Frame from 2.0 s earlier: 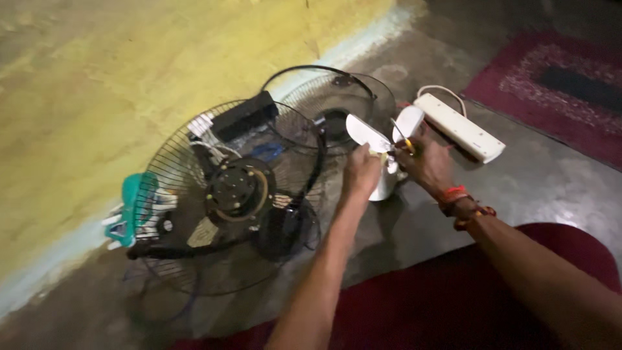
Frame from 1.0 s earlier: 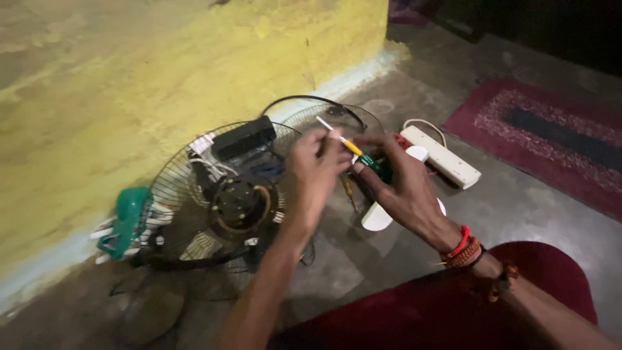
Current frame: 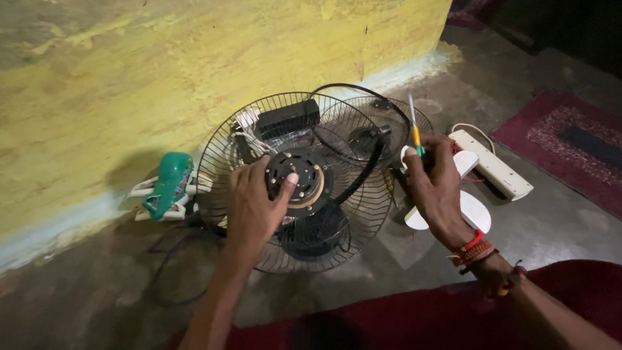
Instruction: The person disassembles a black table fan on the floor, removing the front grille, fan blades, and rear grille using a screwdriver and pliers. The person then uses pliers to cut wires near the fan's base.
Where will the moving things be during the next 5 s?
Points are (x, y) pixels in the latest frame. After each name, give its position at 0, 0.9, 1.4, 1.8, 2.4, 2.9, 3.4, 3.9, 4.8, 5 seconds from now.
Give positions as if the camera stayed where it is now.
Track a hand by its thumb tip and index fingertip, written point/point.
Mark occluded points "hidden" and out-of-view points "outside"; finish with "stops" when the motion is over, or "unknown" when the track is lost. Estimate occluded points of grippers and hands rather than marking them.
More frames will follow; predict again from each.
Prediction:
green and yellow screwdriver: (416, 136) (372, 227) stops
blue-handled pliers: (304, 150) (304, 150) (304, 150) (304, 150) (304, 150) (304, 150) (326, 164) (376, 172) (292, 159) (318, 174)
black table fan body with rear grille: (295, 181) (295, 180) (296, 179) (298, 182) (297, 180) (297, 182) (297, 179) (289, 176) (280, 175) (280, 175)
left hand: (293, 179)/(265, 158) (282, 177)/(267, 162) (320, 200)/(276, 154) (320, 201)/(277, 154) (318, 199)/(276, 153) (318, 202)/(277, 156) (317, 200)/(275, 157) (308, 204)/(265, 156) (299, 136)/(302, 143) (324, 155)/(315, 160)
right hand: (407, 153)/(414, 146) (376, 216)/(375, 201) (354, 188)/(355, 169) (327, 177)/(329, 150) (347, 189)/(343, 176) (345, 176)/(342, 170) (355, 189)/(350, 175) (409, 166)/(399, 151) (322, 218)/(323, 152) (306, 231)/(324, 181)

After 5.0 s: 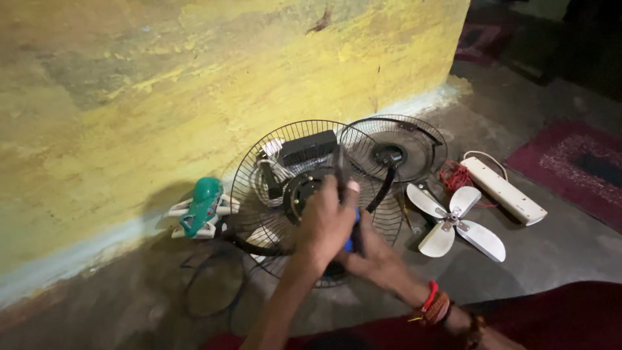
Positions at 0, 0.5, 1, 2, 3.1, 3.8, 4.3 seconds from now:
blue-handled pliers: (347, 199) (395, 203) (473, 159) (443, 166) (362, 256) (372, 231) (384, 257)
black table fan body with rear grille: (311, 199) (311, 199) (311, 199) (331, 209) (329, 195) (359, 185) (351, 188)
left hand: (354, 182)/(344, 187) (303, 169)/(267, 138) (358, 250)/(362, 245) (308, 139)/(305, 145) (323, 169)/(298, 108) (302, 178)/(305, 139) (292, 176)/(285, 146)
right hand: (336, 252)/(352, 206) (374, 245)/(365, 231) (430, 186)/(431, 182) (414, 173)/(407, 184) (325, 295)/(329, 275) (374, 277)/(376, 269) (403, 297)/(405, 289)

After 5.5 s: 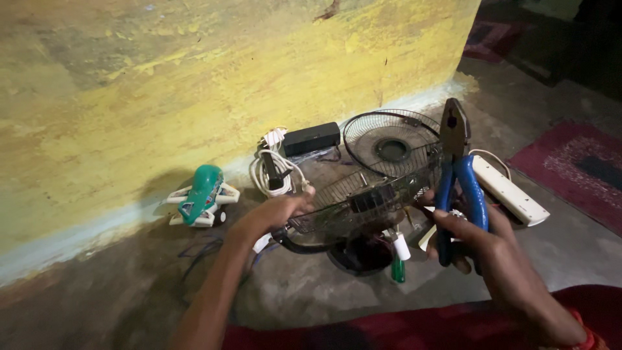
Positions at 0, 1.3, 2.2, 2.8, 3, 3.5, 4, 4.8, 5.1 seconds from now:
blue-handled pliers: (457, 170) (412, 109) (467, 199) (400, 215) (400, 206) (412, 236) (371, 239) (365, 242) (364, 244)
black table fan body with rear grille: (363, 204) (371, 205) (358, 186) (366, 182) (372, 182) (370, 170) (364, 173) (356, 177) (355, 180)
left hand: (313, 197)/(312, 203) (308, 211)/(305, 223) (277, 161)/(275, 157) (369, 141)/(347, 122) (386, 172)/(373, 141) (371, 157)/(352, 130) (345, 157)/(337, 142) (322, 207)/(331, 173) (323, 221)/(327, 185)
right hand: (442, 215)/(432, 201) (397, 143)/(407, 127) (441, 224)/(450, 231) (380, 215)/(397, 229) (376, 213)/(392, 230) (400, 250)/(395, 265) (369, 258)/(363, 261) (366, 257)/(358, 261) (363, 261)/(359, 266)

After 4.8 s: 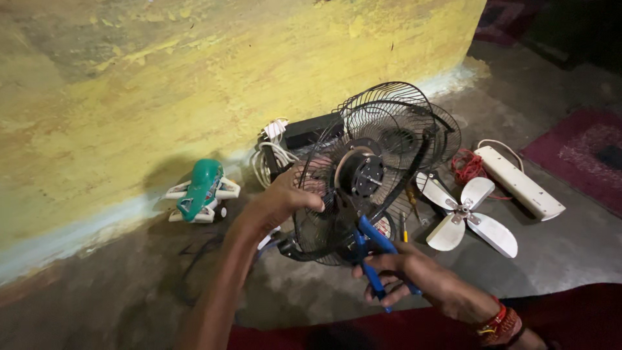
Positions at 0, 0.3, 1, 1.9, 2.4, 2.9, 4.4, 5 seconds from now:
blue-handled pliers: (369, 243) (369, 245) (381, 244) (360, 282) (350, 279) stops
left hand: (323, 206)/(333, 169) (325, 221)/(329, 181) (322, 220)/(319, 167) (313, 226)/(320, 166) (314, 218)/(322, 167) (320, 219)/(327, 163) (324, 218)/(329, 168) (323, 219)/(324, 167)
right hand: (372, 257)/(363, 260) (368, 261)/(364, 265) (405, 270)/(402, 232) (358, 270)/(364, 244) (336, 185)/(332, 191) (336, 188)/(330, 192) stops

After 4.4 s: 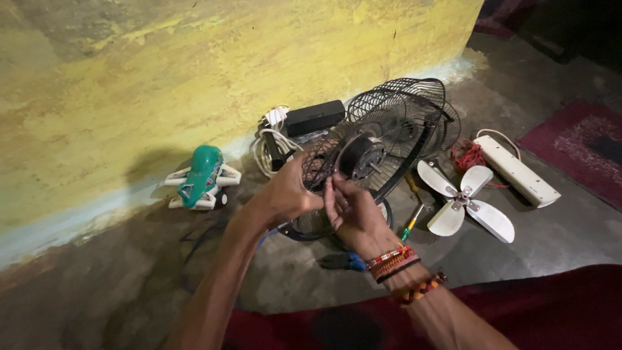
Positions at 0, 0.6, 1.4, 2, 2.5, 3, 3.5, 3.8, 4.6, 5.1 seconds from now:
left hand: (328, 201)/(332, 152) (327, 202)/(327, 152) (324, 202)/(331, 153) (323, 201)/(331, 151) (322, 202)/(319, 147) (325, 203)/(333, 153) (324, 201)/(332, 152) (324, 200)/(330, 150) (297, 153)/(317, 160) (304, 183)/(320, 176)
right hand: (337, 180)/(335, 177) (337, 179)/(333, 176) (339, 176)/(335, 174) (341, 185)/(336, 175) (341, 187)/(336, 174) (341, 174)/(336, 175) (339, 175)/(336, 176) (343, 184)/(339, 182) (340, 180)/(338, 183) (344, 186)/(341, 189)

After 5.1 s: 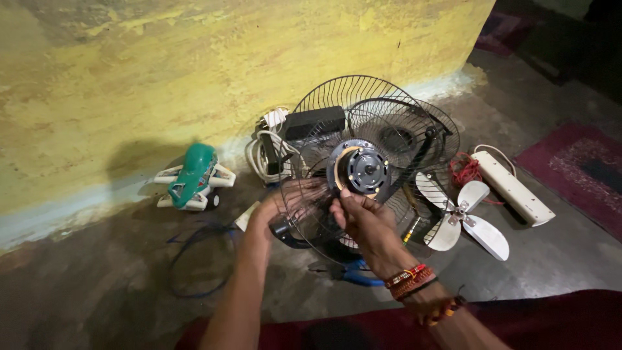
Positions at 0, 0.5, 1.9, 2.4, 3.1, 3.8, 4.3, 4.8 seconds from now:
blue-handled pliers: (352, 273) (352, 273) (352, 273) (352, 273) (345, 277) (353, 294) (353, 294) (345, 290)
left hand: (304, 189)/(320, 183) (305, 199)/(323, 189) (264, 156)/(293, 172) (301, 144)/(302, 136) (314, 149)/(308, 126) (314, 155)/(304, 129) (315, 152)/(306, 126) (318, 150)/(310, 126)
right hand: (347, 195)/(343, 199) (349, 198)/(345, 200) (344, 283)/(338, 275) (375, 315)/(376, 310) (368, 279)/(372, 276) (350, 143)/(359, 140) (350, 176)/(368, 170) (367, 312)/(363, 278)

